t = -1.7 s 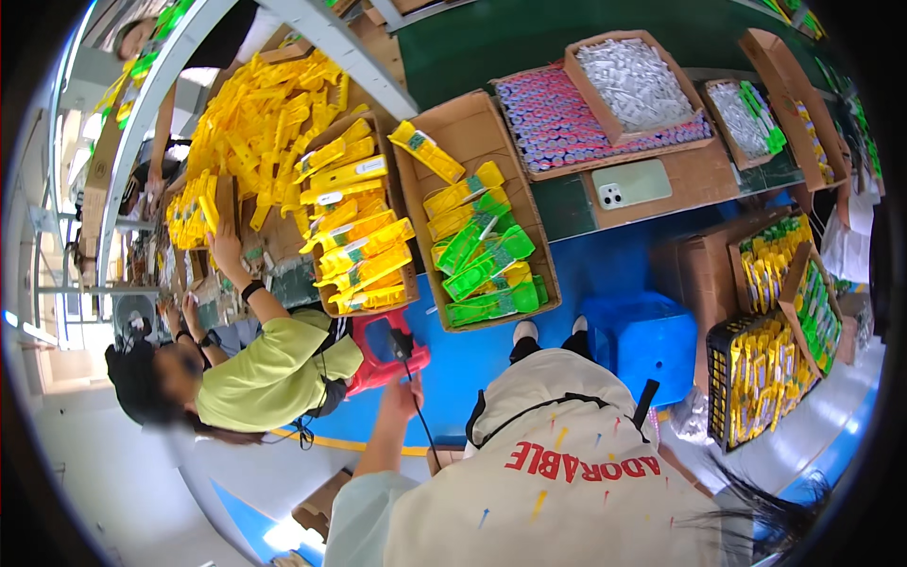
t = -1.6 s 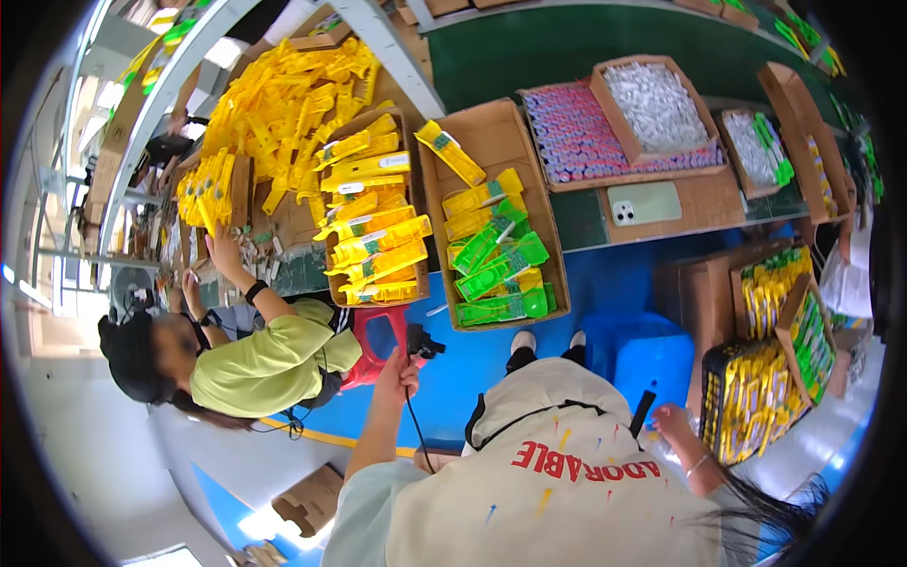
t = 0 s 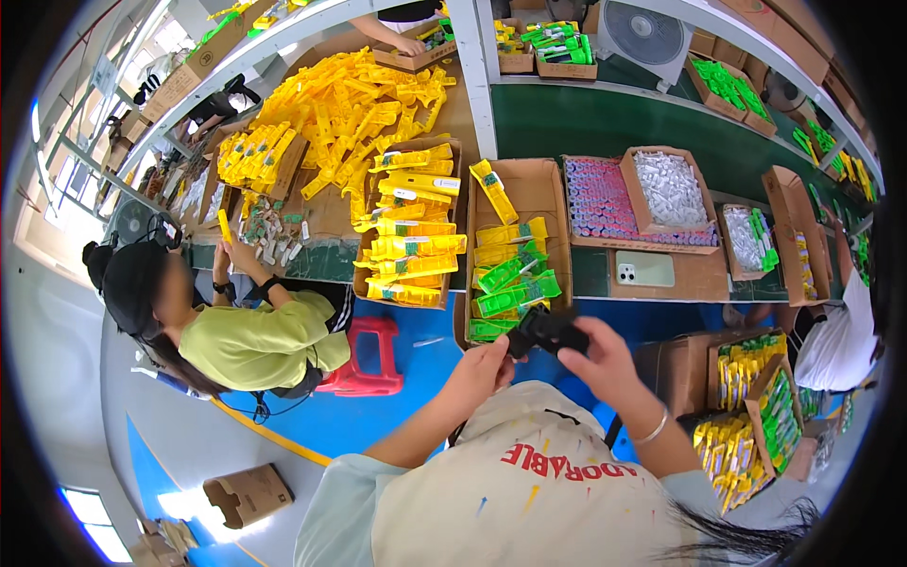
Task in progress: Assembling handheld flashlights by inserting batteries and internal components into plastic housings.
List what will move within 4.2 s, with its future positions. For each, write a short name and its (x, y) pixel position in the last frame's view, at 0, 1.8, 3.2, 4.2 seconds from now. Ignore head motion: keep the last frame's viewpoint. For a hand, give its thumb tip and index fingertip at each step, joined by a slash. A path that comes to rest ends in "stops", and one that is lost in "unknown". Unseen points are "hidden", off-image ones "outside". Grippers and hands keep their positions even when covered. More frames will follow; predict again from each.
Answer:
left hand: (511, 347)/(514, 345) (540, 397)/(552, 388) (626, 306)/(614, 255) (704, 359)/(706, 370)
right hand: (559, 355)/(562, 333) (584, 356)/(578, 371) (551, 418)/(544, 406) (573, 403)/(562, 386)

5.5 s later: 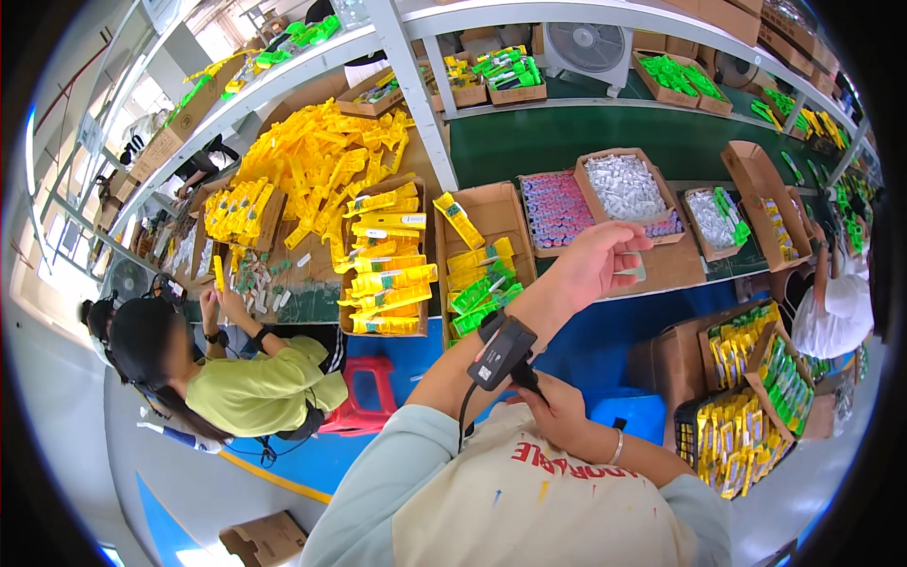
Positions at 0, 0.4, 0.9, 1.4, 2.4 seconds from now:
left hand: (624, 231)/(634, 231) (679, 323)/(681, 317) (606, 425)/(613, 410) (618, 441)/(634, 432) (602, 453)/(613, 438)
right hand: (524, 390)/(511, 371) (537, 350)/(520, 361) (524, 353)/(520, 375) (522, 360)/(531, 384) (542, 344)/(548, 347)

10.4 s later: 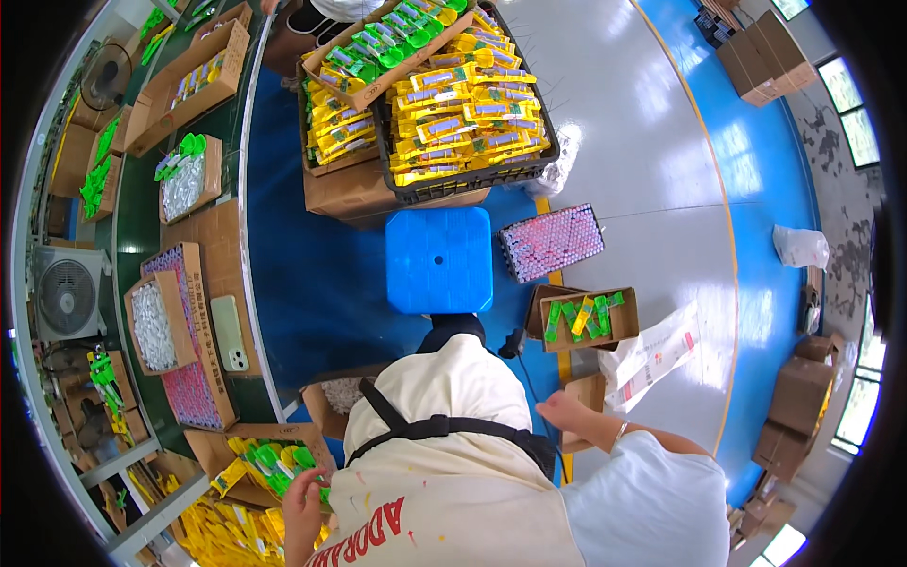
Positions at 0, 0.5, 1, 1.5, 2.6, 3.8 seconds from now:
left hand: (315, 485)/(322, 474) (322, 481)/(328, 470) (310, 422)/(308, 403) (257, 447)/(269, 443) (259, 468)/(252, 461) (270, 454)/(244, 466)
right hand: (540, 409)/(549, 405) (522, 348)/(521, 352) (393, 313)/(392, 327) (353, 398)/(363, 402) (248, 433)/(255, 427) (228, 454)/(193, 462)

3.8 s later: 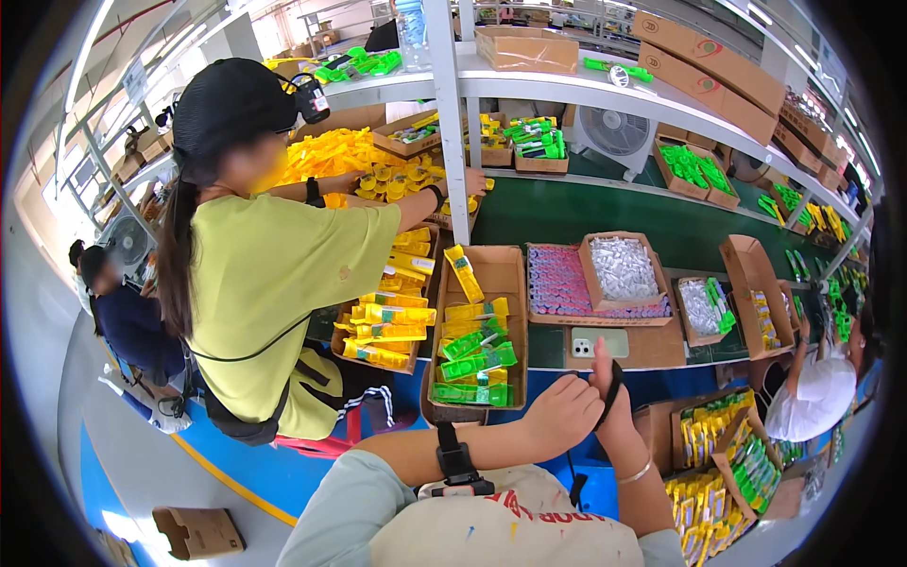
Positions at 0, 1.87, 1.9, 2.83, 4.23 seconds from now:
left hand: (585, 424)/(593, 408) (592, 495)/(604, 479) (593, 495)/(606, 483) (606, 479)/(636, 447) (634, 459)/(622, 473)
right hand: (592, 383)/(599, 348) (541, 394)/(544, 399) (542, 391)/(543, 396) (486, 476)/(488, 471) (668, 325)/(661, 333)

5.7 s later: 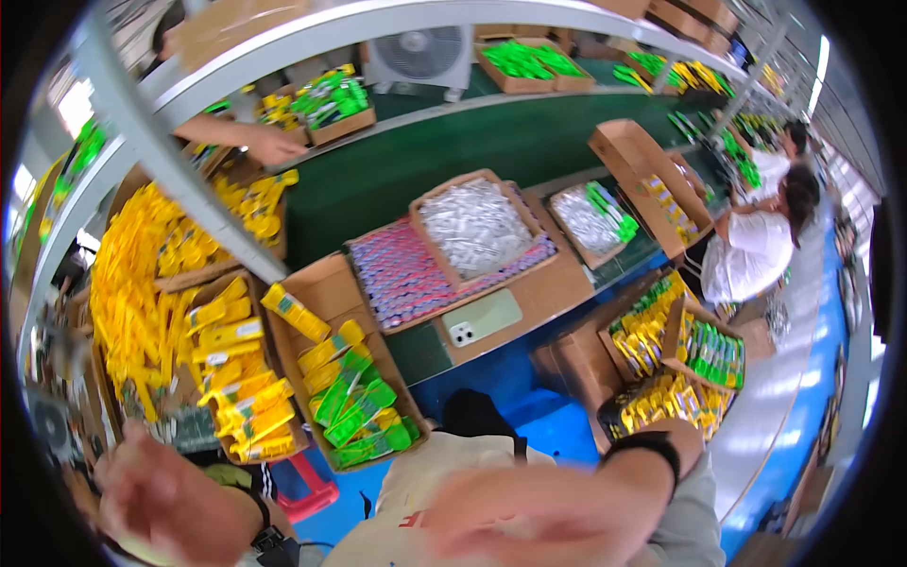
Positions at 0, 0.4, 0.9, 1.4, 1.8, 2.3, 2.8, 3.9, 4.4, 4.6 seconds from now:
handful of small white plastic parts: hidden hidden hidden hidden hidden hidden hidden (465, 233) (439, 201) (368, 167)
left hand: (143, 508)/(112, 474) (296, 377)/(304, 370) (452, 286)/(433, 290) (449, 290)/(434, 289) (451, 288)/(446, 291) (440, 273)/(440, 269) (448, 272)/(443, 269) (394, 333)/(399, 327) (388, 347)/(392, 339) (382, 350)/(385, 342)
right hand: (541, 527)/(522, 536) outside (676, 278)/(678, 292) (670, 175)/(667, 185) (651, 180)/(621, 170) (558, 246)/(554, 237) (463, 263)/(449, 239) (461, 238)/(461, 230) (432, 208)/(436, 210) (353, 157)/(356, 158)

